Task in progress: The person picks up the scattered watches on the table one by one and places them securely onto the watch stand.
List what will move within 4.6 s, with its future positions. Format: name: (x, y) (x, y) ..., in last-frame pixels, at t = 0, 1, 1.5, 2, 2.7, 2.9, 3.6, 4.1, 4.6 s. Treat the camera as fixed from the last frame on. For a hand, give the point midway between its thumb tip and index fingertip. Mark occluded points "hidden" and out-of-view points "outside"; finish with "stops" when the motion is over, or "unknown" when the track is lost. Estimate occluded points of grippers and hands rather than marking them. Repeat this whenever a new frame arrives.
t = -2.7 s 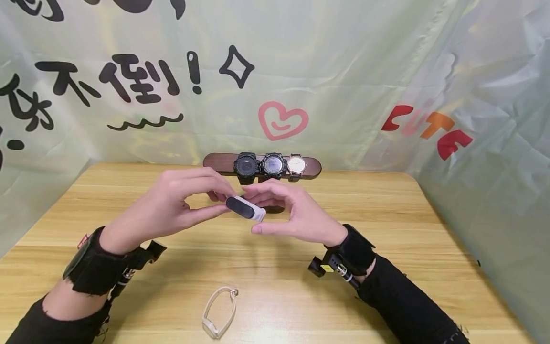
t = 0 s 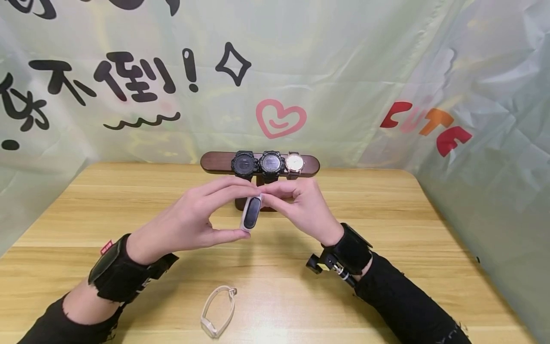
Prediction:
fitness band with black screen and lavender strap: (252, 213) (234, 191) (218, 178) (202, 164) (196, 162) (199, 163) (212, 163) (221, 163) (226, 163)
left hand: (259, 216) (242, 195) (224, 178) (207, 167) (201, 166) (205, 167) (219, 167) (228, 167) (234, 167)
right hand: (262, 197) (284, 175) (308, 162) (313, 164) stops

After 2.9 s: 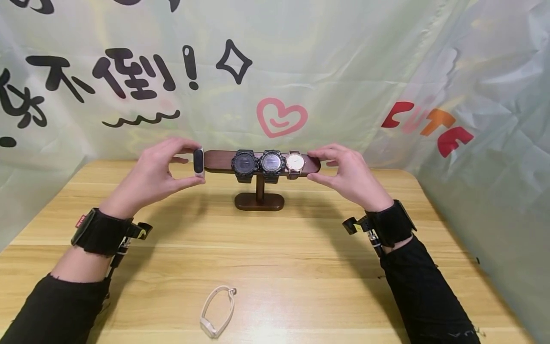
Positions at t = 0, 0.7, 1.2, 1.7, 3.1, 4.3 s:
fitness band with black screen and lavender strap: (198, 161) (212, 162) (221, 162) (226, 162) stops
left hand: (205, 166) (219, 166) (228, 166) (234, 166) (235, 166) (230, 164)
right hand: (314, 166) (314, 166) (314, 166) (313, 166) (312, 166) (291, 180)

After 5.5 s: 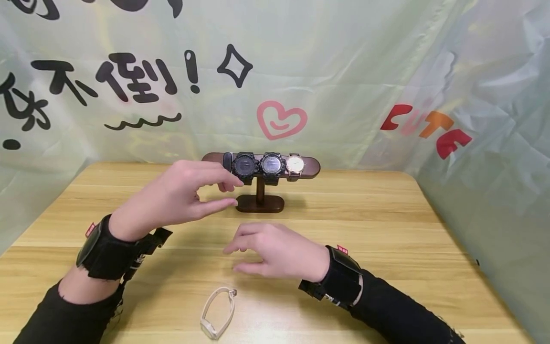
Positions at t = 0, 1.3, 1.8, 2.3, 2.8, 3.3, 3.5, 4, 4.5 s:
cream analog watch: (217, 314) (217, 314) (226, 306) (223, 295) (225, 294) (222, 289) (224, 285) (223, 276) (223, 254)
left hand: (241, 199) (223, 297) (223, 322) (220, 306) (218, 299) (216, 294) (217, 291) (219, 281) (227, 258)
right hand: (234, 264) (244, 260) (243, 259) (244, 256) (247, 249) (244, 261) (242, 269) (238, 271) (239, 245)

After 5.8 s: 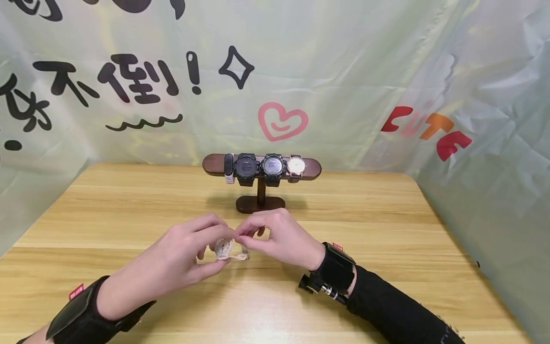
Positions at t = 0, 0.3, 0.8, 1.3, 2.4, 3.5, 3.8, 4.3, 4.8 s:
cream analog watch: (227, 249) (223, 238) (221, 230) (224, 235) (230, 234) (231, 227) (235, 224) (238, 224) (241, 225)
left hand: (237, 252) (228, 243) (223, 234) (226, 240) (236, 247) (236, 240) (238, 237) stops
right hand: (240, 240) (240, 232) (237, 239) (238, 239) (250, 220) (240, 228) stops

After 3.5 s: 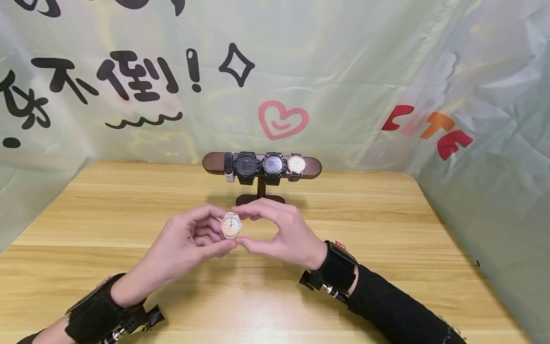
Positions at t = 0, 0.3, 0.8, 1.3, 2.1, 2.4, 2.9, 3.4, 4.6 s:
cream analog watch: (231, 226) (235, 223) (238, 223) (241, 224) (253, 208) (262, 200) (280, 186) (297, 172) (346, 144)
left hand: (236, 239) (238, 236) (239, 233) (240, 235) (227, 218) (218, 198) (210, 166) (213, 163) (216, 164)
right hand: (240, 227) (240, 227) (239, 226) (241, 226) (253, 212) (263, 202) (281, 188) (299, 175) (349, 146)

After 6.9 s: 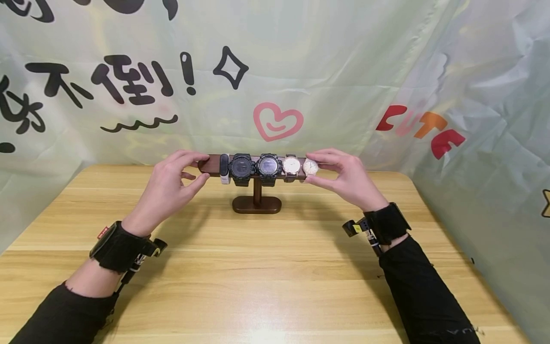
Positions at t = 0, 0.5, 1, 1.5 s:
left hand: (211, 167) (211, 167) (211, 167) (198, 160)
right hand: (312, 169) (311, 169) (311, 169) (341, 152)

